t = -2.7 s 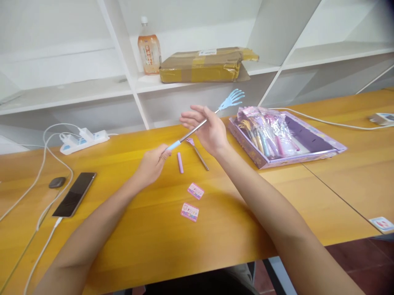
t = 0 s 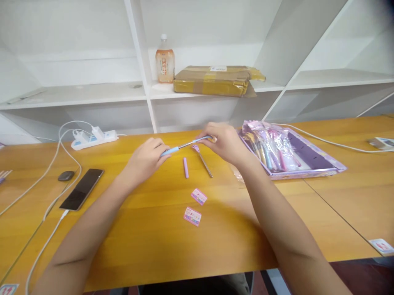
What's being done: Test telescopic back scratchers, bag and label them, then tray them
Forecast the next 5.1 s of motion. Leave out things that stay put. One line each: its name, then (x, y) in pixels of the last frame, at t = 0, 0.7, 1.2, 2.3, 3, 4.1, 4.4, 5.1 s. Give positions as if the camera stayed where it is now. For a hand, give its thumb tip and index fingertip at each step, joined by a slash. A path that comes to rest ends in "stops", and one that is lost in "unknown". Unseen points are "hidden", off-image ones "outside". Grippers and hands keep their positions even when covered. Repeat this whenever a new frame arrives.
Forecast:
blue telescopic back scratcher: (187, 144) (185, 148) (186, 131) (198, 126) (185, 146) (191, 128) (200, 127) (198, 129)
left hand: (170, 155)/(169, 152) (173, 154)/(172, 155) (147, 139)/(146, 140) (127, 134)/(130, 133) (171, 152)/(172, 152) (127, 140)/(122, 145) (118, 140)/(113, 144) (127, 141)/(127, 144)
right hand: (197, 141)/(199, 143) (195, 143)/(196, 147) (220, 125)/(219, 130) (269, 122)/(267, 122) (204, 140)/(202, 147) (250, 121)/(251, 123) (281, 117)/(280, 117) (267, 119)/(266, 122)

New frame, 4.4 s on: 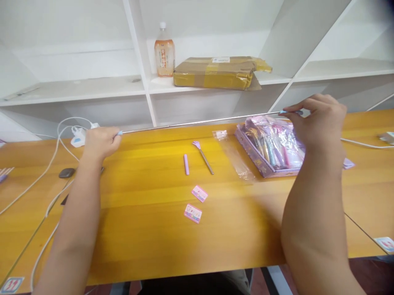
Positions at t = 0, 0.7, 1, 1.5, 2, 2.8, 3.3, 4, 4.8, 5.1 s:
blue telescopic back scratcher: (200, 122) (198, 125) (180, 145) (177, 150) (177, 148) (195, 125) (194, 124) (193, 127) (175, 151) (176, 149)
left hand: (116, 137)/(111, 141) (125, 138)/(126, 141) (155, 152)/(157, 155) (157, 154)/(158, 159) (158, 152)/(158, 157) (110, 135)/(108, 141) (109, 134)/(108, 139) (136, 142)/(137, 145) (163, 154)/(161, 160) (164, 154)/(162, 159)
right hand: (287, 110)/(285, 110) (271, 113)/(270, 116) (199, 137)/(199, 144) (190, 145)/(193, 152) (189, 144)/(192, 150) (280, 116)/(275, 116) (273, 117)/(274, 117) (243, 119)/(242, 122) (207, 138)/(212, 142) (231, 150)/(238, 144)

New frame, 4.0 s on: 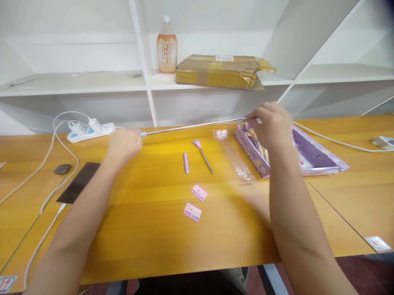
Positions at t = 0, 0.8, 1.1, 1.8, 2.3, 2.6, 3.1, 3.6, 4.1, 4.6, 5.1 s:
blue telescopic back scratcher: (195, 125) (175, 150) (176, 148) (175, 144) (187, 135) (184, 132) (225, 109) (198, 158) (197, 157) (197, 155) (180, 142)
clear plastic bag: (233, 156) (233, 156) (233, 156) (238, 141) (198, 140) (179, 134) (149, 118) (129, 120) (134, 118) (138, 118) (129, 113)
left hand: (136, 139)/(136, 142) (162, 152)/(161, 158) (163, 153)/(161, 158) (165, 152)/(168, 144) (183, 149)/(188, 154) (186, 153)/(183, 161) (165, 132)/(167, 137) (142, 120)/(147, 126) (154, 126)/(160, 130) (158, 127)/(162, 130) (151, 121)/(154, 125)
right hand: (245, 119)/(243, 123) (208, 137)/(212, 141) (231, 150)/(237, 145) (241, 135)/(241, 137) (194, 133)/(202, 139) (192, 126)/(187, 140) (211, 116)/(206, 122) (199, 164)/(207, 169) (199, 160)/(208, 168) (204, 158)/(210, 167) (199, 161)/(208, 166)

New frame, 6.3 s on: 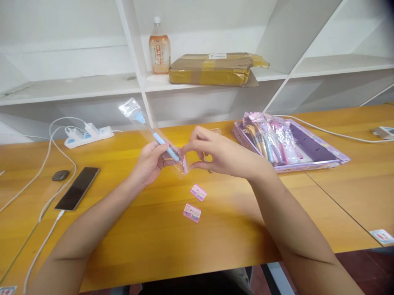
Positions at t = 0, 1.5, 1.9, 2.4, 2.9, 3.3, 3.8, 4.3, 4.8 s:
blue telescopic back scratcher: (155, 136) (163, 137) (166, 140) (160, 171) (165, 188) (165, 188) (167, 197) (162, 200) (160, 199)
clear plastic bag: (153, 134) (154, 125) (160, 131) (158, 167) (163, 183) (166, 191) (166, 197) (162, 199) (159, 198)
pink label card: (198, 193) (198, 193) (198, 193) (198, 193) (198, 192) (191, 178) (181, 155) (188, 147) (188, 152)
left hand: (171, 144)/(172, 148) (185, 162)/(183, 148) (180, 159)/(181, 146) (154, 136)/(155, 133) (163, 135)/(163, 147) (168, 150)/(170, 146) (177, 146)/(176, 154) (189, 163)/(187, 161) (189, 165)/(190, 164)
right hand: (191, 165)/(185, 160) (177, 158)/(188, 157) (177, 167)/(184, 163) (167, 203)/(172, 199) (200, 204)/(200, 188) (200, 191)/(201, 191) (181, 158)/(187, 155) (190, 151)/(189, 136) (191, 155)/(187, 139)

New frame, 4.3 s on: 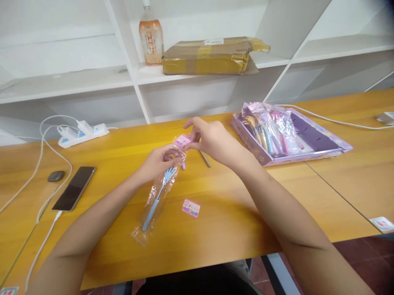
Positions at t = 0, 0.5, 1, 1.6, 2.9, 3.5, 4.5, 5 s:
clear plastic bag: (158, 197) (155, 196) (154, 198) (152, 198) (154, 197) (157, 196) (162, 188) (163, 187)
pink label card: (183, 142) (184, 147) (182, 153) (182, 150) (182, 147) (190, 155) (187, 152) (184, 155)
left hand: (185, 159)/(184, 156) (185, 161)/(186, 159) (184, 157)/(188, 162) (183, 155)/(186, 159) (187, 159)/(187, 160) (188, 160)/(188, 165) (187, 161)/(188, 140) (186, 165)/(186, 150)
right hand: (186, 147)/(184, 131) (187, 151)/(182, 134) (185, 156)/(176, 139) (185, 154)/(181, 143) (185, 154)/(195, 152) (190, 165)/(200, 160) (189, 143)/(193, 147) (189, 138)/(191, 143)

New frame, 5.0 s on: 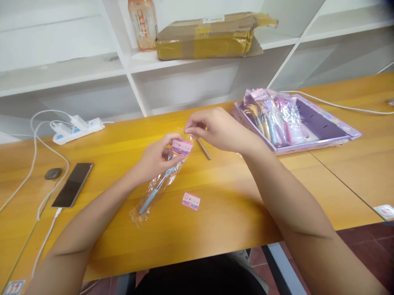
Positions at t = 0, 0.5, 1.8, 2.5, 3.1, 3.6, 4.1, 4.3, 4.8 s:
blue telescopic back scratcher: (156, 188) (155, 187) (163, 185) (231, 93) (327, 93) (292, 119) stops
clear plastic bag: (161, 182) (159, 180) (164, 179) (237, 74) (333, 81) (289, 115) (293, 114) stops
pink label card: (182, 147) (179, 146) (170, 138) (259, 16) (357, 32) (276, 94) (278, 89) stops
purple claw with metal rod: (203, 147) (203, 147) (203, 147) (203, 147) (203, 147) (203, 147) (203, 147) (203, 147) (200, 138)
left hand: (184, 158)/(184, 142) (183, 156)/(185, 135) (168, 137)/(163, 141) (141, 126)/(140, 128) (148, 132)/(147, 135) (157, 139)/(157, 137) (175, 158)/(183, 154) (175, 159)/(179, 158) (168, 153)/(173, 149)
right hand: (186, 129)/(189, 135) (182, 128)/(188, 135) (176, 160)/(183, 161) (220, 109)/(219, 108) (322, 99)/(319, 93) (290, 119)/(289, 115) unknown

